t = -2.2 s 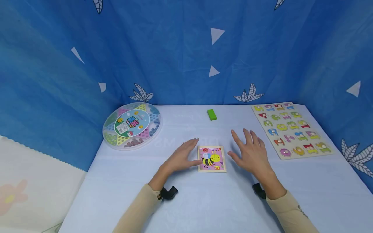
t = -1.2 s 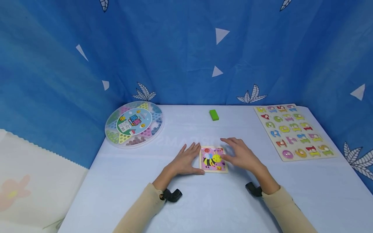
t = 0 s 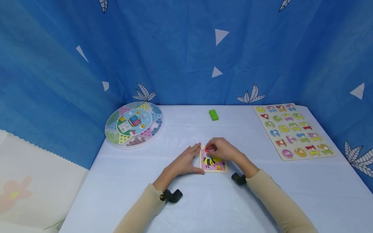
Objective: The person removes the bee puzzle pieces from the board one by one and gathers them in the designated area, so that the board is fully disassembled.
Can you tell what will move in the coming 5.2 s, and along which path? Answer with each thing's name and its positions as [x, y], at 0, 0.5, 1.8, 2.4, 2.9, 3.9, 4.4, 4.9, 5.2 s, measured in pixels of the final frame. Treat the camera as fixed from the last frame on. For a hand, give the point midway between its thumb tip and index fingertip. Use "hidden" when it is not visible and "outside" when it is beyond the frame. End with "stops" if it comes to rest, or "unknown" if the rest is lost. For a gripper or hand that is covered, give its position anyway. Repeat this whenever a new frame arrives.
pink corner puzzle piece with red flower: [207, 150] [207, 150] [207, 150] [207, 150] [208, 150] [208, 150] [208, 149] [214, 149] [220, 149]
right hand: [206, 153] [206, 153] [206, 152] [206, 153] [206, 153] [206, 153] [207, 152] [213, 152] [219, 152]

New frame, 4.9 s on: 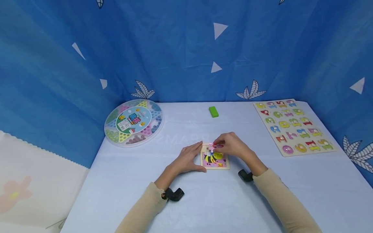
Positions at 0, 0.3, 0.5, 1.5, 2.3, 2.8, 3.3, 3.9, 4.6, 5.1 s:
pink corner puzzle piece with red flower: [214, 146] [220, 146] [224, 147] [233, 147] [233, 146] hidden hidden hidden hidden hidden
right hand: [213, 149] [219, 149] [224, 149] [235, 149] [234, 148] [224, 147] [214, 151] stops

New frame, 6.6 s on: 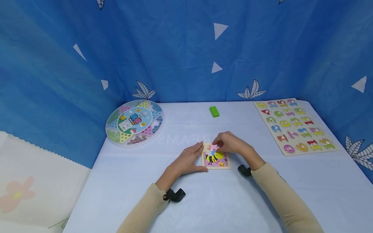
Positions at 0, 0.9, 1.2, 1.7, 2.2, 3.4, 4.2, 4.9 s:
pink edge puzzle piece with blue wing tip: [214, 148] [214, 148] [215, 148] [219, 148] [226, 147] [245, 146] stops
right hand: [214, 150] [214, 150] [215, 150] [218, 150] [228, 149] [247, 148] stops

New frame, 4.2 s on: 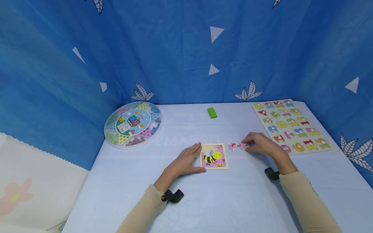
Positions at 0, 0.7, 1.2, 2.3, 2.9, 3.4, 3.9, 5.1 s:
right hand: [244, 149] [244, 149] [239, 148] [220, 151] stops

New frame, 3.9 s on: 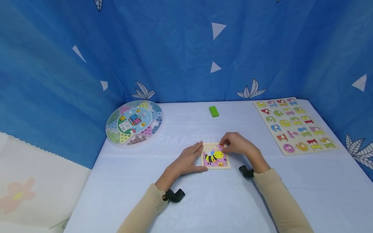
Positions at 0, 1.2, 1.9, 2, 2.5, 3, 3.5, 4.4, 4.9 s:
pink corner puzzle piece with bee antennae: [223, 148] [221, 147] [221, 149] [221, 149] [222, 148] [226, 148] [233, 148] [250, 146] [256, 147]
right hand: [221, 151] [220, 150] [221, 152] [221, 152] [221, 151] [226, 150] [234, 149] [252, 147] [257, 148]

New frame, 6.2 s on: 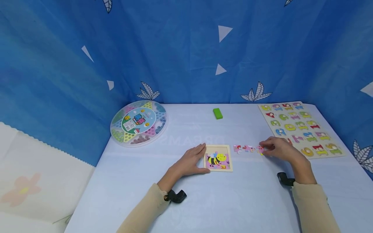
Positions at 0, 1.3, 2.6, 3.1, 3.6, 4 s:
right hand: [262, 150] [223, 156] [210, 160] stops

